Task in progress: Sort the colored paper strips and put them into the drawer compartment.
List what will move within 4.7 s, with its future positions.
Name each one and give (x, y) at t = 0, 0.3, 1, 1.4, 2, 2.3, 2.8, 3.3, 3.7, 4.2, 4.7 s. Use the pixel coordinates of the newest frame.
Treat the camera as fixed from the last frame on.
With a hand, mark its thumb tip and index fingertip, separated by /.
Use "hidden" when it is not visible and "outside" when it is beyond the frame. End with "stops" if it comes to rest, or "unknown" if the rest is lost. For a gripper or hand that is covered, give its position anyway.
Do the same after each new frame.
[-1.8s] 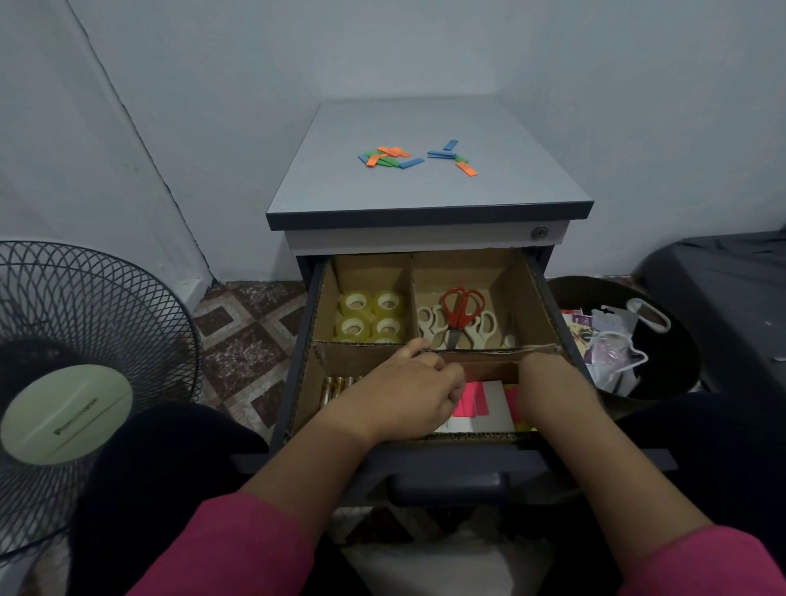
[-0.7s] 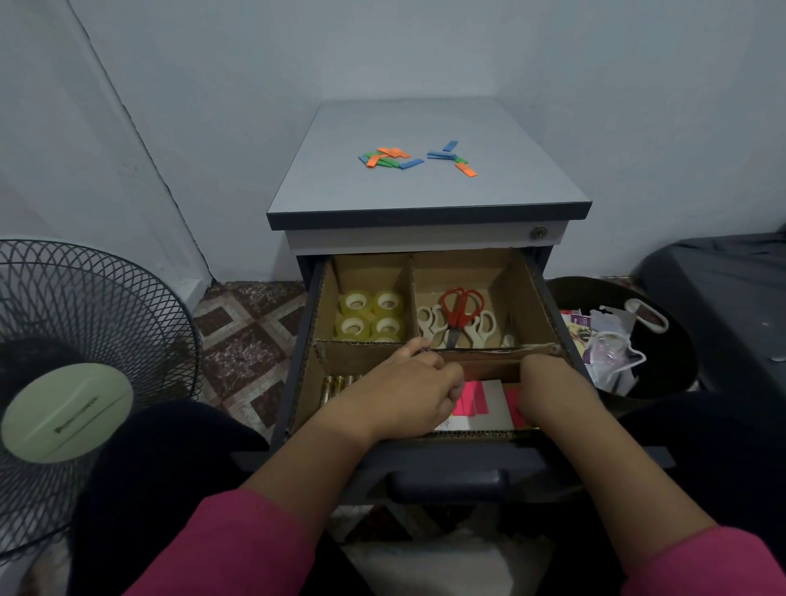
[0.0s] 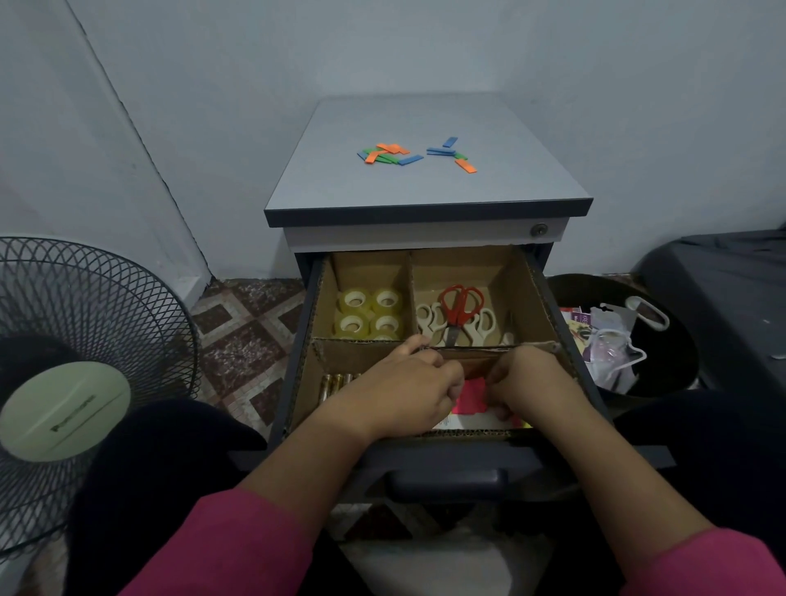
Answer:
pink paper strip: hidden hidden hidden hidden hidden (512, 408) (512, 406) (514, 407) (514, 409) (495, 402) (476, 395)
left hand: (452, 377)/(457, 379) (451, 379)/(457, 382) (452, 381)/(457, 385) (451, 383)/(457, 387) (452, 381)/(459, 382) (441, 352)/(455, 357) (436, 351)/(451, 359) (435, 353)/(450, 360) (436, 356)/(451, 362) (437, 356)/(452, 362) (449, 371)/(460, 380)
right hand: (492, 392)/(486, 396) (484, 413)/(473, 380) (473, 409)/(461, 378) (473, 408)/(461, 377) (482, 397)/(473, 380) (530, 382)/(527, 382) (518, 384)/(504, 385) (528, 380)/(522, 384) (525, 385)/(523, 384) (521, 387)/(521, 388) (490, 395)/(484, 398)

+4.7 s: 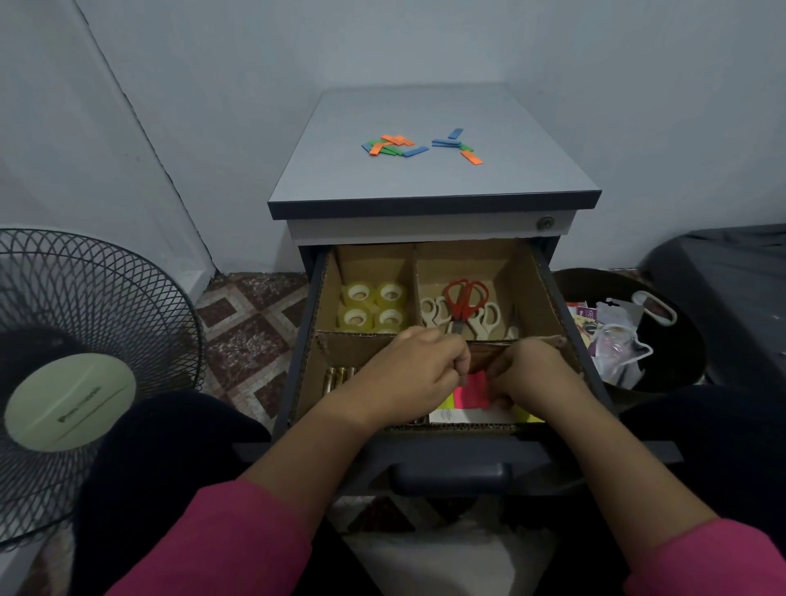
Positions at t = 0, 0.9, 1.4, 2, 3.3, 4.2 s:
left hand: (453, 365)/(464, 374) (464, 373)/(473, 381) (465, 366)/(463, 374) (459, 370)/(454, 382) (454, 367)/(472, 379) (410, 161)/(433, 151)
right hand: (494, 389)/(488, 393) (479, 397)/(467, 372) (502, 406)/(507, 398) (506, 401)/(512, 394) (483, 366)/(492, 376) (455, 159)/(455, 162)

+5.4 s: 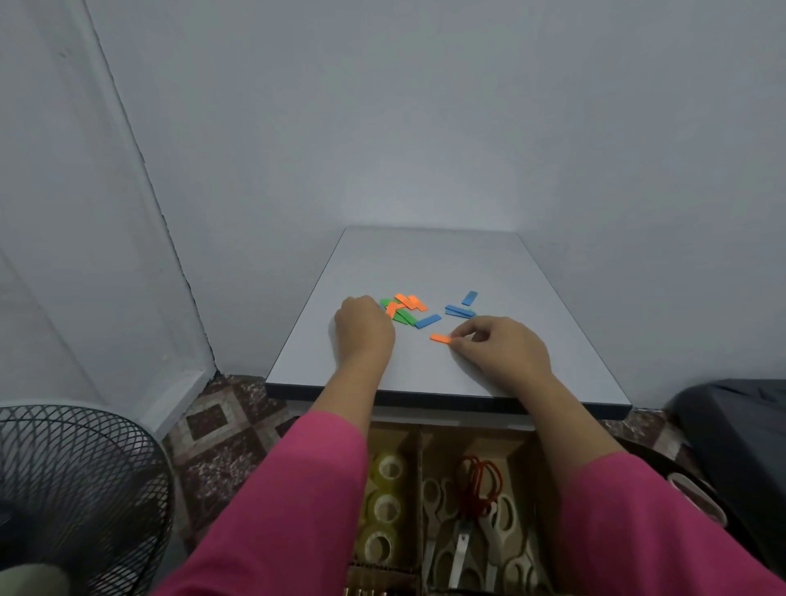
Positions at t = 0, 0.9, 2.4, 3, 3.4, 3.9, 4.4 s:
orange paper strip: (442, 339) (447, 347) (455, 348) (456, 348) (457, 348) (456, 348) (450, 345)
orange paper strip: (392, 310) (438, 340) stops
orange paper strip: (405, 300) (405, 300) (402, 309) (400, 309) (410, 306) (422, 303) (422, 301)
left hand: (375, 311)/(377, 317) (427, 332)/(425, 339) (401, 297)/(404, 304) (377, 294)/(385, 298) (395, 285)/(393, 292) (419, 297)/(413, 295) (415, 296)/(416, 291)

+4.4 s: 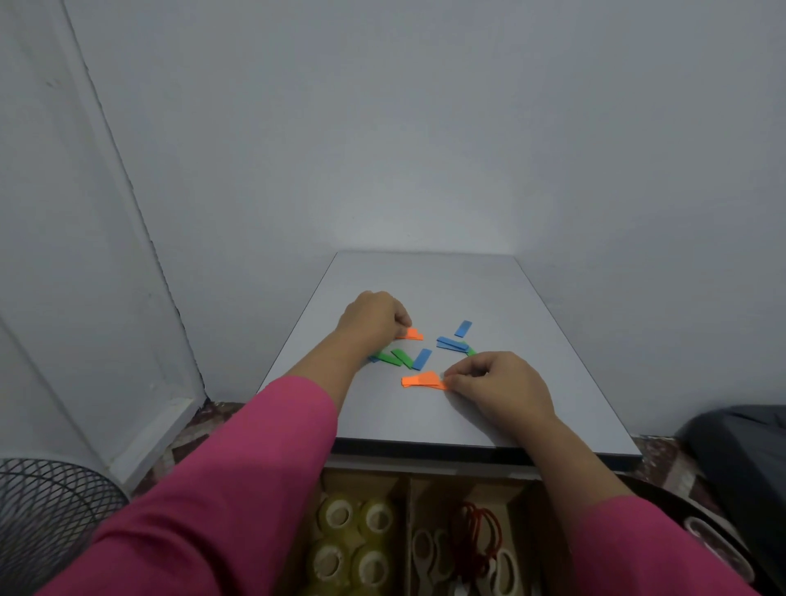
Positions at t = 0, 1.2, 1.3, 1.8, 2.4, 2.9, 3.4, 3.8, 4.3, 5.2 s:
orange paper strip: (440, 385) (443, 369) (446, 363) (456, 413) hidden hidden hidden outside outside outside
orange paper strip: (426, 379) (418, 370) (409, 356) (440, 409) outside outside outside outside stops
orange paper strip: (411, 333) (419, 368) (410, 355) (440, 411) outside outside outside outside hidden hidden
orange paper strip: (414, 335) (419, 369) (410, 356) (440, 414) outside outside outside outside hidden hidden
left hand: (404, 328)/(405, 321) (417, 365)/(415, 364) (407, 355)/(405, 356) (435, 421)/(436, 415) outside outside outside outside outside outside
right hand: (446, 369)/(442, 375) (454, 362)/(455, 371) (454, 359)/(456, 367) (467, 407)/(462, 408) outside outside outside outside outside outside

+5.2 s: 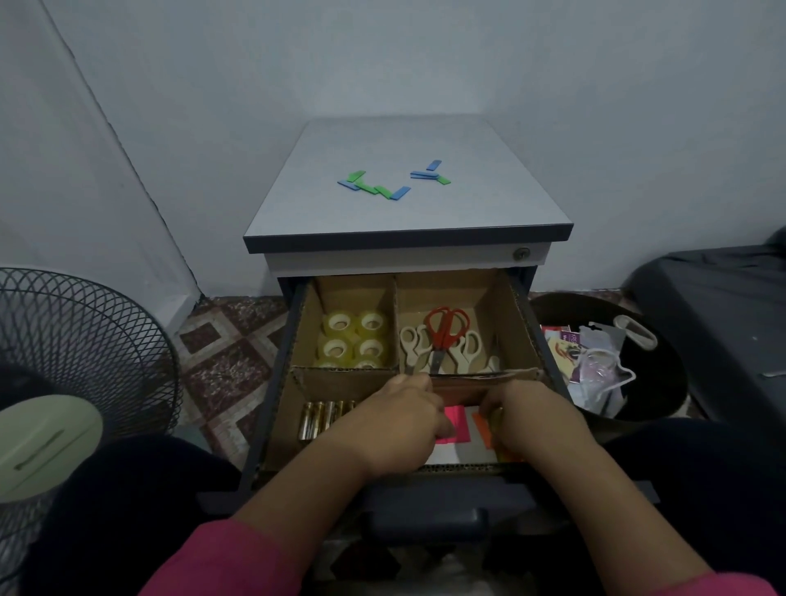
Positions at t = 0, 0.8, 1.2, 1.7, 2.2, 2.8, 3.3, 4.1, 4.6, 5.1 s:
orange paper strip: (512, 443) (512, 443) (512, 443) (512, 443) (488, 427) (483, 423) (481, 424) (481, 424) (481, 424) hidden
orange paper strip: (511, 442) (511, 442) (511, 442) (511, 442) (511, 442) (511, 442) (511, 442) (511, 442) (493, 434) (476, 426)
right hand: (496, 426)/(474, 409) (481, 429)/(470, 410) (509, 411)/(504, 414) (511, 402)/(506, 415) (500, 406)/(494, 416) (485, 432)/(476, 408) (489, 424)/(477, 407) (525, 408)/(518, 417) (516, 417)/(514, 426) (479, 415)/(477, 424)

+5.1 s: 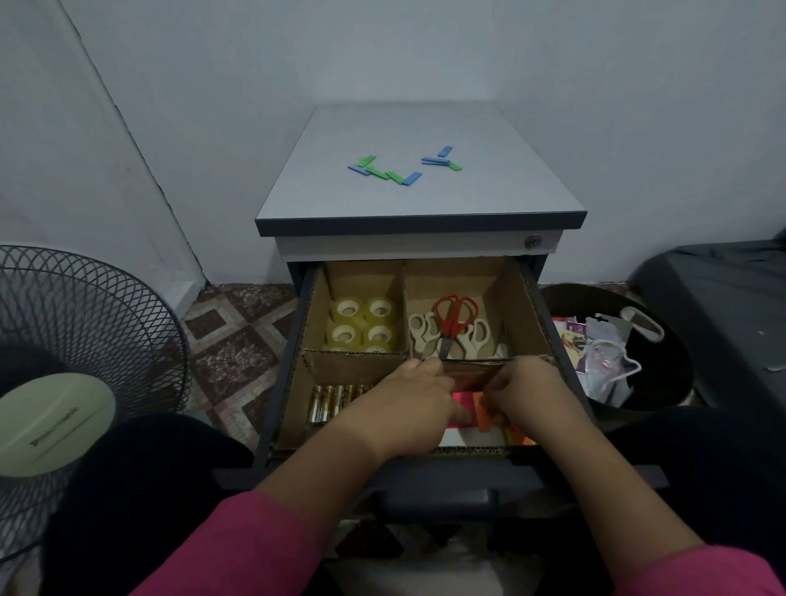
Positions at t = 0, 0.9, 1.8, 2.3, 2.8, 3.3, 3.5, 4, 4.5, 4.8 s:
orange paper strip: hidden hidden hidden hidden (520, 434) (422, 433) stops
left hand: (443, 403)/(483, 403) (448, 402)/(483, 406) (451, 400)/(493, 401) (444, 361)/(483, 356) (389, 327)/(412, 313) (398, 328)/(419, 318) stops
right hand: (488, 401)/(485, 410) (474, 428)/(462, 396) (495, 420)/(477, 397) (519, 404)/(511, 406) (512, 396)/(508, 405) (425, 427)/(417, 422) (426, 427)/(418, 419) (429, 423)/(421, 419) (457, 401)/(452, 414) (522, 389)/(513, 392)

